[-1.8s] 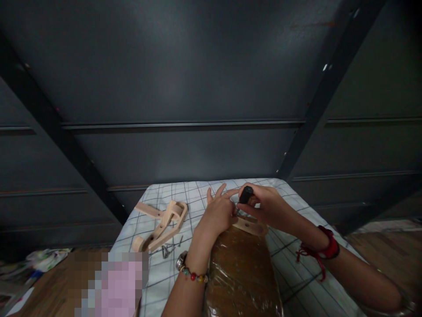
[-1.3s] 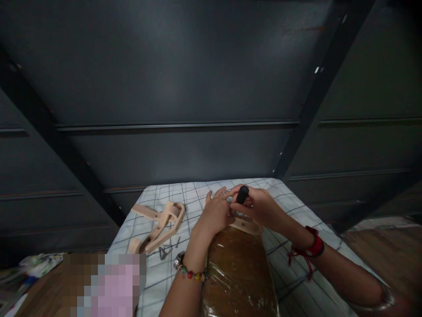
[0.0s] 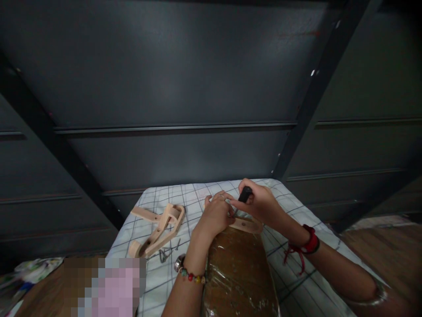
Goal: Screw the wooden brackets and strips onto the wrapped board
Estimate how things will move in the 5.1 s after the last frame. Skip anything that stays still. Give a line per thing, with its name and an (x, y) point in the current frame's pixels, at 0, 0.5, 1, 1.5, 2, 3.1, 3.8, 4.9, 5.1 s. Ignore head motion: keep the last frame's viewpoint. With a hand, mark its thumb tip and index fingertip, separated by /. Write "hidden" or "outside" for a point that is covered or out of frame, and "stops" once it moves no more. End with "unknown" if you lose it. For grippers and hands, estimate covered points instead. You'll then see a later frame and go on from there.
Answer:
black-handled screwdriver: (243, 197) (241, 194) (241, 197) (239, 198) (255, 185) (252, 185) (246, 195) (240, 194) (240, 193)
left hand: (232, 218)/(234, 219) (232, 217)/(233, 219) (232, 217)/(233, 220) (230, 216)/(230, 220) (225, 222)/(228, 215) (230, 217)/(235, 222) stops
right hand: (233, 203)/(242, 197) (233, 203)/(233, 191) (234, 200)/(239, 199) (236, 201)/(232, 200) (248, 188)/(251, 183) (250, 188)/(250, 183) (246, 199)/(243, 197) (239, 198)/(235, 193) (238, 197)/(230, 187)

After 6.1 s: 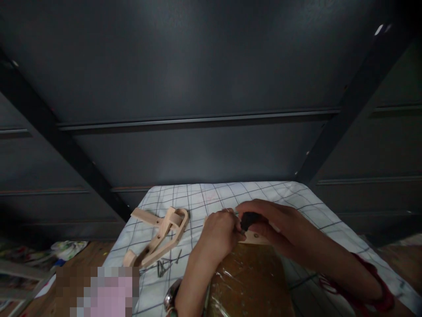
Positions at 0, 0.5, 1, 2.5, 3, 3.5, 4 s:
black-handled screwdriver: (248, 220) (247, 218) (250, 215) (246, 213) (245, 213) (247, 215) (245, 208)
left hand: (243, 235)/(243, 233) (242, 233)/(243, 231) (241, 232)/(244, 230) (230, 234)/(239, 227) stops
right hand: (252, 223)/(236, 213) (248, 220)/(235, 209) (245, 217)/(237, 207) (251, 214)/(232, 207) (245, 216)/(233, 206) (255, 216)/(233, 201) (242, 213)/(233, 197)

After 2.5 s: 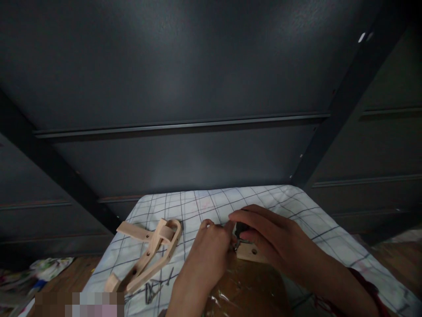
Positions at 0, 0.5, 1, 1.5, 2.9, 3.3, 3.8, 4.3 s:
black-handled screwdriver: (241, 230) (240, 229) (242, 232) (240, 223) (246, 227) (246, 227) (251, 229) (246, 232)
left hand: (225, 250)/(235, 241) (226, 249)/(235, 249) (226, 249)/(235, 245) (226, 249)/(233, 253) (230, 251)/(239, 238) (231, 247)/(241, 227) (237, 245)/(240, 229) (235, 245)/(241, 230)
right hand: (246, 230)/(225, 223) (240, 233)/(227, 222) (251, 232)/(226, 216) (237, 229)/(227, 211) (248, 231)/(235, 214) (244, 231)/(235, 216) (236, 233)/(236, 227) (246, 234)/(228, 224)

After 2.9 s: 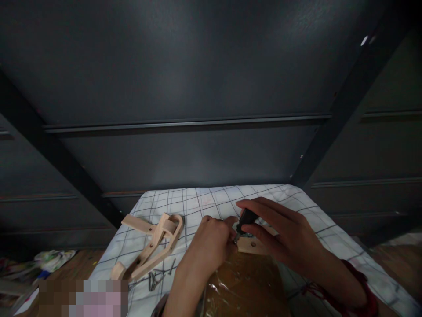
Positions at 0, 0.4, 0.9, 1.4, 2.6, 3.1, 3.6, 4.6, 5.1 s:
black-handled screwdriver: (246, 219) (246, 219) (251, 222) (246, 224) (246, 218) (247, 216) (246, 217) (254, 212) (250, 219)
left hand: (230, 243)/(239, 232) (231, 239)/(241, 222) (237, 238)/(240, 224) (235, 238)/(241, 225) (234, 240)/(240, 226) (234, 242)/(242, 217) (236, 240)/(241, 225) (235, 242)/(244, 221) (235, 241)/(243, 224)
right hand: (248, 223)/(236, 207) (244, 223)/(236, 209) (236, 225)/(237, 219) (246, 226)/(230, 216) (243, 223)/(235, 212) (245, 224)/(236, 209) (242, 226)/(233, 203) (241, 219)/(248, 213) (239, 227)/(245, 224)

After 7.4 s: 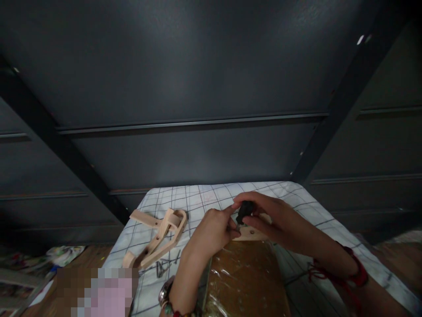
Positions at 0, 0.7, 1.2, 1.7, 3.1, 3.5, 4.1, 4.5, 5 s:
black-handled screwdriver: (245, 211) (245, 213) (253, 217) (254, 211) (246, 217) (247, 211) (244, 218) (249, 211) (246, 211)
left hand: (236, 233)/(241, 221) (240, 232)/(244, 217) (238, 229)/(247, 214) (244, 230)/(246, 218) (236, 227)/(237, 222) (235, 228)/(239, 223) (238, 228)/(238, 216) (241, 228)/(242, 222) (241, 228)/(241, 225)
right hand: (244, 218)/(233, 203) (246, 214)/(234, 203) (241, 224)/(239, 207) (236, 215)/(248, 215) (240, 220)/(234, 216) (239, 214)/(238, 207) (247, 217)/(231, 210) (238, 211)/(244, 210) (241, 216)/(238, 209)

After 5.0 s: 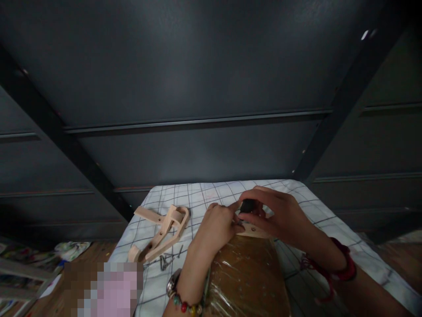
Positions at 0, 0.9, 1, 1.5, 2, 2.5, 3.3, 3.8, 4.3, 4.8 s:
left hand: (242, 224)/(242, 221) (226, 224)/(233, 213) (226, 224)/(233, 213) (224, 224)/(231, 223) (225, 225)/(230, 227) stops
right hand: (242, 211)/(239, 205) (244, 208)/(248, 206) (241, 207)/(245, 206) (246, 207)/(244, 202) (252, 210)/(236, 199) (246, 216)/(233, 204) (256, 209)/(244, 202) (251, 210)/(237, 203) (242, 211)/(235, 202) (244, 205)/(249, 204)

